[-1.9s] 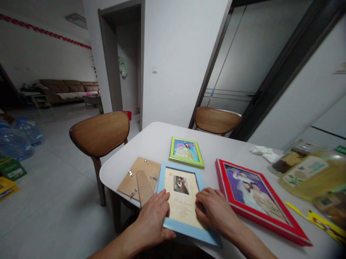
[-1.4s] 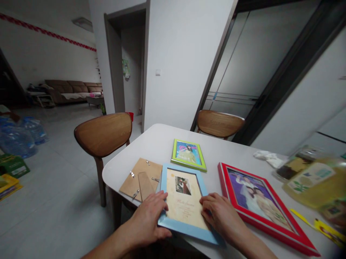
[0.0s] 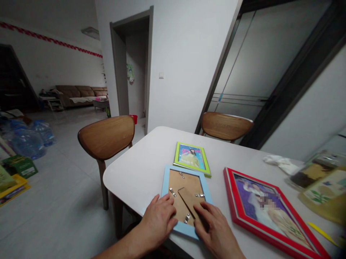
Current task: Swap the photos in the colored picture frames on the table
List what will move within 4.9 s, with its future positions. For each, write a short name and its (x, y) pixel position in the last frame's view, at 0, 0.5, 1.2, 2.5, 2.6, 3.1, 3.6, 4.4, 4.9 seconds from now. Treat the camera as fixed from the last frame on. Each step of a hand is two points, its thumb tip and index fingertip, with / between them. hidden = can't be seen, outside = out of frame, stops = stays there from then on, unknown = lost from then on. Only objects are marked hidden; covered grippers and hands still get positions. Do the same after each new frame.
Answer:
light blue picture frame: (187, 199) (183, 191) (183, 195) (180, 192) (180, 193) (184, 199) (291, 195) (285, 205) (268, 190)
brown backing board with stand: (187, 196) (184, 193) (184, 196) (183, 197) (183, 197) (183, 196) (213, 163) hidden hidden
left hand: (179, 224)/(179, 219) (177, 233)/(176, 217) (178, 232)/(174, 216) (179, 233)/(174, 215) (178, 233)/(174, 216) (174, 228)/(170, 214) (235, 197)/(219, 177) (240, 221)/(242, 197) (198, 177)/(198, 166)
right hand: (198, 219)/(194, 207) (187, 227)/(178, 216) (201, 196)/(196, 194) (180, 171)/(180, 174) (180, 171)/(181, 173) (200, 171)/(198, 171) (244, 193)/(240, 182) (297, 209)/(292, 201) (220, 177)/(215, 168)

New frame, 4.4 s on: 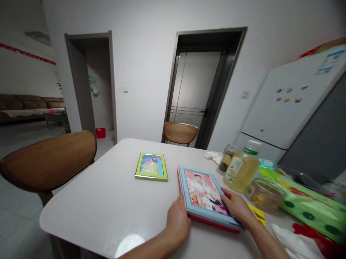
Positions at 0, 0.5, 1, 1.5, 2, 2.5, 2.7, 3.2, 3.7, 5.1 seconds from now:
light blue picture frame: (204, 194) (189, 187) stops
lime green picture frame: (151, 166) (151, 167) (144, 188) (140, 174) (140, 191) (142, 196) stops
photo of girl in pale dress with cream back: (151, 165) (151, 166) (143, 188) (136, 175) hidden hidden hidden hidden hidden hidden
left hand: (187, 217)/(187, 195) (155, 185)/(155, 174) (154, 221)/(145, 200) (142, 194)/(130, 170) (121, 206)/(122, 189) (132, 222)/(128, 194) (134, 226)/(130, 197) (130, 228)/(127, 214) (130, 228)/(127, 215) (132, 230)/(129, 215)
right hand: (221, 193)/(220, 187) (170, 181)/(168, 174) (165, 188)/(168, 183) (147, 186)/(142, 176) (136, 207)/(138, 194) (148, 201)/(146, 190) (161, 196)/(159, 188) (158, 189)/(156, 187) (142, 210)/(139, 211) (141, 182)/(139, 179)

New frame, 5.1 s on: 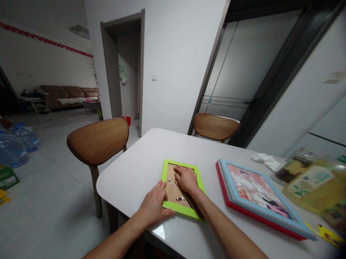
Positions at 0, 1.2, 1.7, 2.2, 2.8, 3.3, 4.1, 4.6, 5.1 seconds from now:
lime green picture frame: (182, 187) (186, 194) (188, 192) (192, 192) (190, 196) stops
brown backing board with stand: (180, 186) (158, 177) (142, 183) (137, 186) (137, 186) (137, 186) (137, 186) (137, 186) (139, 185)
photo of girl in pale dress with cream back: hidden (186, 187) (186, 187) (184, 176) (163, 184) (163, 184) (192, 186) (189, 190) (190, 192)
left hand: (172, 216)/(168, 202) (150, 177)/(152, 176) (134, 182)/(132, 169) (195, 196)/(199, 178) (147, 190)/(148, 180) (165, 207)/(168, 188) (172, 185)/(167, 172) (182, 214)/(178, 193) (149, 206)/(148, 184)
right hand: (176, 172)/(174, 169) (195, 185)/(197, 178) (205, 191)/(207, 180) (201, 184)/(208, 169) (208, 198)/(209, 190) unknown

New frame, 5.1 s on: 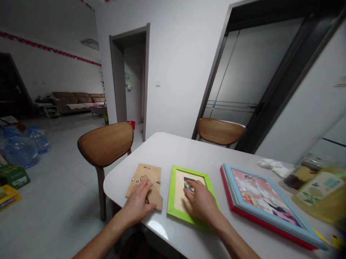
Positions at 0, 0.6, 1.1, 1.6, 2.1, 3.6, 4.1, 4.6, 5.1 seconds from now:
brown backing board with stand: (145, 183) (148, 176) (194, 192) (191, 191) (190, 191) (189, 192) stops
left hand: (153, 207)/(153, 186) (142, 195)/(142, 178) (189, 213)/(185, 194) (189, 221)/(184, 199) (186, 225)/(182, 210) (183, 223)/(179, 210) stops

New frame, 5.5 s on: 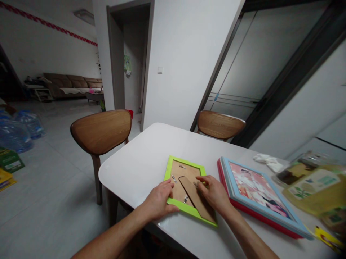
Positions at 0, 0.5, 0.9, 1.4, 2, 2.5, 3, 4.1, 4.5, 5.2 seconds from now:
light blue picture frame: (258, 191) (258, 191) (258, 191) (258, 191) (258, 191) (258, 191) (258, 191) (191, 164) hidden hidden
lime green picture frame: (187, 187) (187, 185) (187, 187) (186, 186) (201, 166) (261, 175) (265, 186) (192, 149) (203, 165) (203, 165)
red picture frame: (251, 212) (251, 212) (251, 212) (251, 212) (251, 212) (251, 212) (251, 212) (190, 168) (190, 163) (190, 163)
brown backing board with stand: (187, 186) (186, 184) (185, 186) (184, 185) (200, 160) hidden hidden hidden hidden hidden
photo of girl in pale dress with cream back: hidden hidden hidden hidden hidden (265, 175) (268, 186) (193, 149) (193, 148) (195, 146)
left hand: (178, 213)/(174, 200) (178, 213)/(174, 201) (177, 213)/(174, 200) (178, 215)/(175, 199) (195, 194)/(186, 195) (248, 184)/(237, 162) (246, 199)/(241, 179) (179, 150)/(173, 140) (225, 148)/(198, 116) (183, 132)/(192, 155)
right hand: (196, 182)/(193, 179) (173, 180)/(172, 184) (182, 167)/(180, 167) (183, 161)/(185, 164) (197, 179)/(185, 182) (280, 184)/(269, 179) unknown

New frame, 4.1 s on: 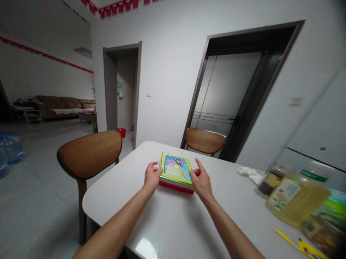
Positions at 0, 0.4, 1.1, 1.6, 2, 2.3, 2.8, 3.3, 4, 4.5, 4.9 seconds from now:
light blue picture frame: (176, 183) hidden hidden (172, 169) stops
lime green picture frame: (177, 168) (179, 184) (179, 184) (175, 181) (182, 183) (180, 202) (177, 229) (175, 215) stops
brown backing board with stand: hidden hidden hidden hidden hidden hidden (177, 226) (175, 213) stops
photo of girl in pale dress with cream back: (177, 168) (176, 167) (175, 166) (176, 177) hidden hidden hidden hidden hidden hidden hidden
left hand: (164, 170)/(160, 160) (191, 169)/(173, 140) (164, 153)/(173, 175) (169, 186)/(170, 186) (182, 207)/(181, 193) unknown
right hand: (191, 170)/(197, 159) (187, 174)/(197, 145) (182, 159)/(181, 176) (173, 192)/(169, 187) (198, 186)/(195, 175) unknown

